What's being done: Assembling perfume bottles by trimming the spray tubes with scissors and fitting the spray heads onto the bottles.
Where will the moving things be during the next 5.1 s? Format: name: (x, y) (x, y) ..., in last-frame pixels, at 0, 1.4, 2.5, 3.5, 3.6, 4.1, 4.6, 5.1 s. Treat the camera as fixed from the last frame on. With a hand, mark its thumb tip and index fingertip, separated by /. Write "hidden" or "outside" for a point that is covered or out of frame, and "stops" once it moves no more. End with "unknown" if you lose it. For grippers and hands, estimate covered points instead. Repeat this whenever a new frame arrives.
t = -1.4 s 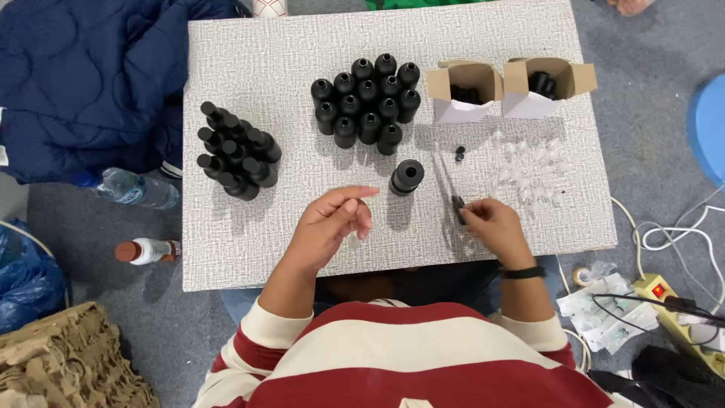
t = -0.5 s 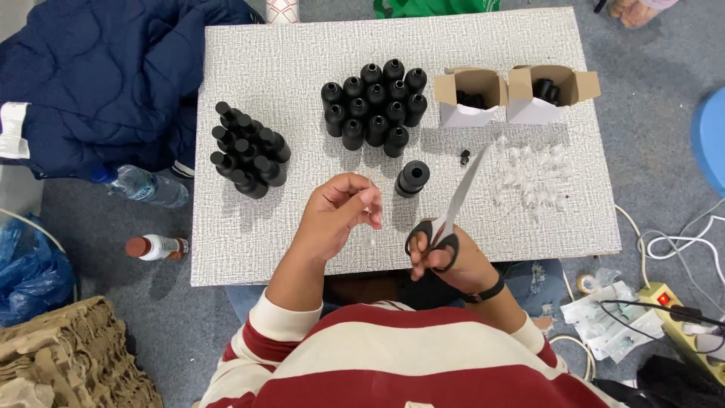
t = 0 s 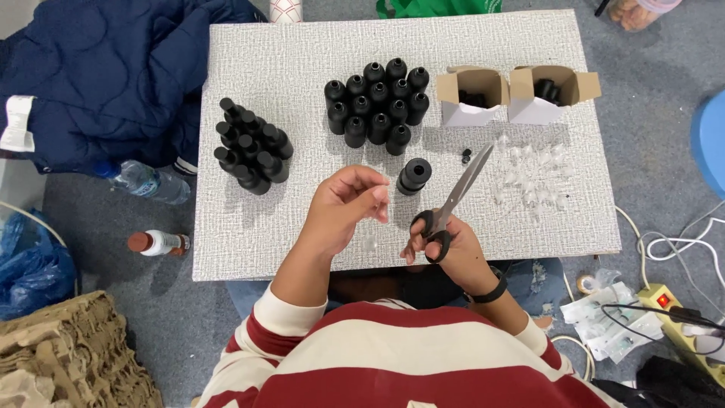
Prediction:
black-handled scissors: (449, 206) (419, 218) (420, 209) (418, 206) (418, 206) (420, 207) (421, 207) (434, 215)
clear spray pump with tube: (375, 224) (401, 203) (406, 203) (408, 204) (408, 204) (412, 205) (413, 205) (426, 206)
left hand: (381, 189)/(383, 181) (402, 198)/(401, 182) (408, 198)/(408, 183) (410, 198)/(411, 187) (410, 197)/(412, 188) (412, 198)/(413, 190) (412, 199)/(415, 190) (424, 198)/(426, 189)
right hand: (428, 249)/(416, 228) (398, 250)/(413, 237) (400, 237)/(416, 230) (399, 235)/(415, 229) (399, 235)/(415, 229) (400, 236)/(415, 227) (402, 235)/(417, 228) (416, 232)/(430, 237)

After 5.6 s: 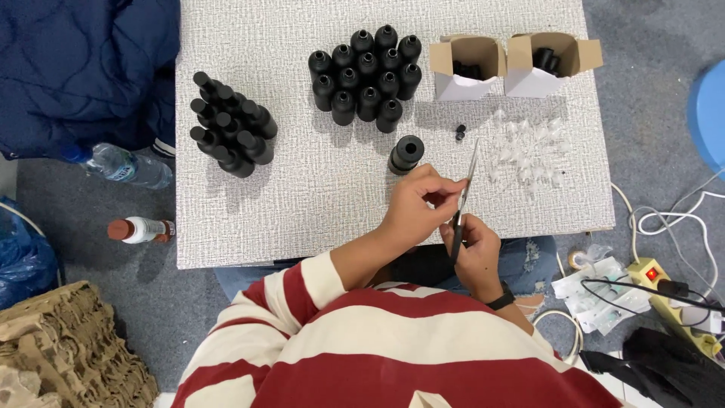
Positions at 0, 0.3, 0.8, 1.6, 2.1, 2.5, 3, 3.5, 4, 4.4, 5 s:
black-handled scissors: (463, 201) (475, 200) (480, 196) (452, 182) stops
clear spray pump with tube: (460, 197) (472, 197) (476, 192) (399, 191) (403, 196) (402, 197) (413, 190) (411, 189) (412, 189) (414, 196) (507, 157)
black perfume bottle: (389, 116) (389, 116) (389, 116) (389, 116) (389, 116) (389, 116) (389, 116) (389, 124) (371, 134) (299, 169) (325, 171)
left hand: (457, 196)/(462, 185) (469, 195)/(476, 185) (473, 190)/(478, 179) (404, 176)/(409, 162) (377, 166)/(371, 159) (359, 167)/(353, 165) (380, 126)/(379, 117) (387, 146)/(388, 119) (380, 144)/(369, 119) (283, 159)/(284, 156) (330, 180)/(322, 152)
right hand: (443, 223)/(448, 238) (457, 220)/(461, 243) (459, 211)/(460, 237) (466, 197)/(474, 193) (442, 200)/(440, 188) (404, 208)/(400, 192) (421, 196)/(415, 187) (417, 196)/(411, 187) (416, 196)/(414, 186) (420, 200)/(425, 194) (515, 160)/(534, 148)

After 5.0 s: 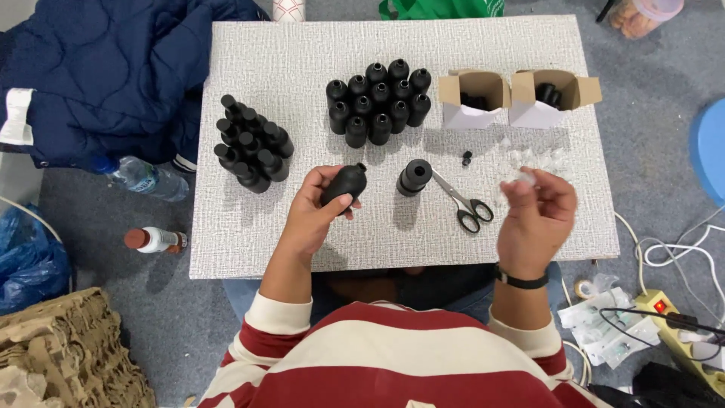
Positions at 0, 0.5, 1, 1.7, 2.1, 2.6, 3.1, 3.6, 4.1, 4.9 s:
clear spray pump with tube: (515, 179) (499, 187) (498, 184) (464, 190) (442, 190) (435, 189) (429, 186) (424, 191) (422, 191) (417, 192)
black perfume bottle: (344, 187) (348, 192) (345, 194) (352, 201) (347, 202) (347, 203) (350, 203) (347, 204) (352, 208) (353, 208)
left hand: (349, 196)/(343, 170) (354, 211)/(352, 171) (349, 206)/(349, 172) (357, 214)/(359, 181) (354, 213)/(357, 182) (354, 212)/(357, 180) (356, 214)/(359, 185) (353, 212)/(357, 184) (358, 216)/(363, 187) (359, 215)/(364, 188)
right hand: (523, 182)/(540, 171) (502, 195)/(516, 185) (503, 190)/(516, 178) (465, 189)/(472, 182) (448, 188)/(448, 183) (442, 187)/(439, 184) (438, 187)/(436, 184) (431, 193)/(429, 189) (431, 192)/(429, 189) (426, 193)/(421, 189)

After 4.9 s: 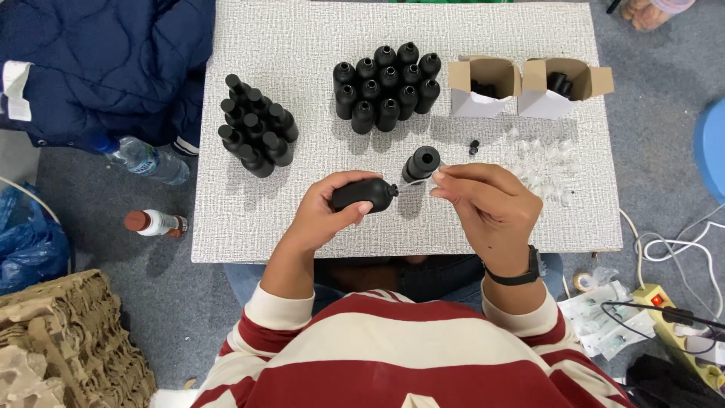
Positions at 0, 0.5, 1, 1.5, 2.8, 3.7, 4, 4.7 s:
clear spray pump with tube: (431, 181) (422, 189) (418, 189) (409, 193) (406, 201) (412, 198) (412, 197) (418, 193)
black perfume bottle: (364, 196) (359, 194) (367, 200) (366, 198) (372, 204) (375, 202) stops
left hand: (368, 204)/(373, 177) (363, 203)/(367, 174) (370, 209)/(379, 181) (366, 204)/(378, 179) (374, 204)/(385, 189) (376, 198)/(386, 186) (378, 198)/(386, 185) (379, 192)/(390, 188)
right hand: (440, 182)/(436, 177) (428, 191)/(423, 189) (430, 184)/(426, 185) (416, 196)/(414, 193) (407, 201)/(405, 196) (411, 199)/(411, 188) (411, 194)/(411, 188) (418, 200)/(415, 183)

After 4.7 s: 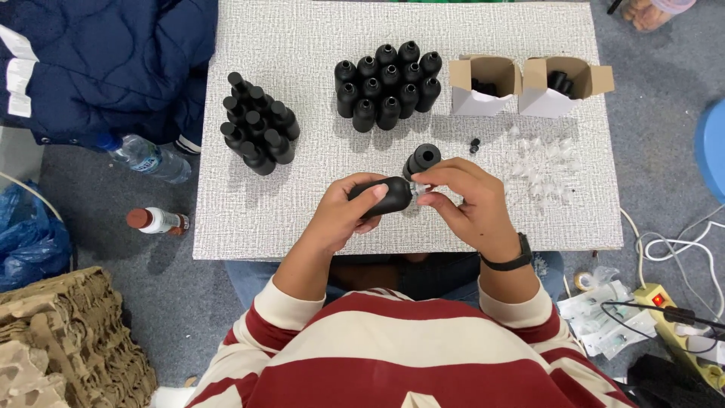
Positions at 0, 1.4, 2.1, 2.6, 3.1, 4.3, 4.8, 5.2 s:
clear spray pump with tube: (419, 188) (383, 195) (372, 150) (387, 150) (385, 150) (384, 154) (381, 156) (375, 146)
black perfume bottle: (381, 196) (377, 209) (372, 156) (382, 157) (381, 158) stops
small black spray collar: hidden hidden hidden hidden hidden (527, 85) (545, 142) (523, 172)
left hand: (380, 187)/(391, 184) (388, 228)/(390, 189) (394, 165)/(379, 141) (402, 166)/(390, 141) (400, 165)/(389, 142) (398, 166)/(387, 143) (398, 169)/(385, 142) (392, 166)/(368, 133)
right hand: (418, 194)/(416, 177) (459, 229)/(461, 204) (523, 83)/(527, 76) (491, 75)/(485, 73) (493, 72)/(485, 71) (516, 99)/(538, 71) (588, 145)/(549, 137) (560, 173)/(528, 167)

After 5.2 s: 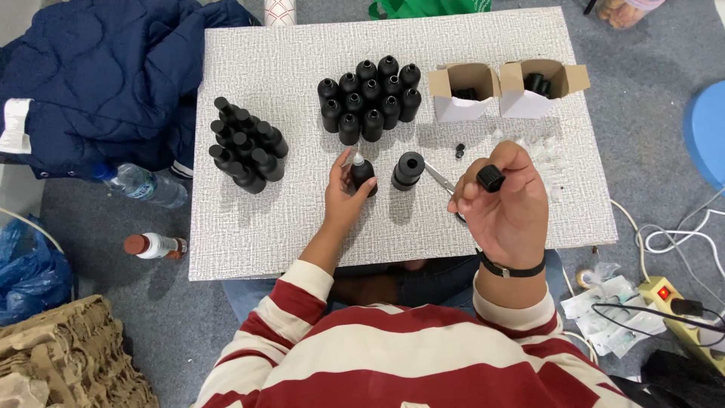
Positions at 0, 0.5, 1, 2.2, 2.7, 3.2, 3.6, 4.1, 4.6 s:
clear spray pump with tube: (358, 160) (375, 166) (394, 188) (402, 202) (398, 210) (393, 215) stops
black perfume bottle: (362, 176) (366, 200) (374, 219) (378, 229) (371, 232) (364, 232) (365, 231) (366, 225) (364, 221)
small black spray collar: (491, 178) (452, 177) (413, 188) (417, 195) (409, 206) (404, 211) (404, 210) (404, 212) (399, 206)
left hand: (376, 179)/(350, 148) (359, 193)/(372, 159) (368, 210)/(389, 179) (375, 220)/(394, 193) (376, 221)/(394, 207) (373, 217)/(384, 210) (376, 220)/(384, 209) (380, 227)/(384, 209) (375, 223)/(385, 200)
right hand: (524, 177)/(496, 172) (458, 183)/(455, 170) (410, 193)/(401, 175) (423, 200)/(421, 182) (416, 209)/(411, 191) (407, 209)/(406, 203) (407, 206)/(405, 202) (405, 210)/(404, 208) (402, 210)/(399, 195)

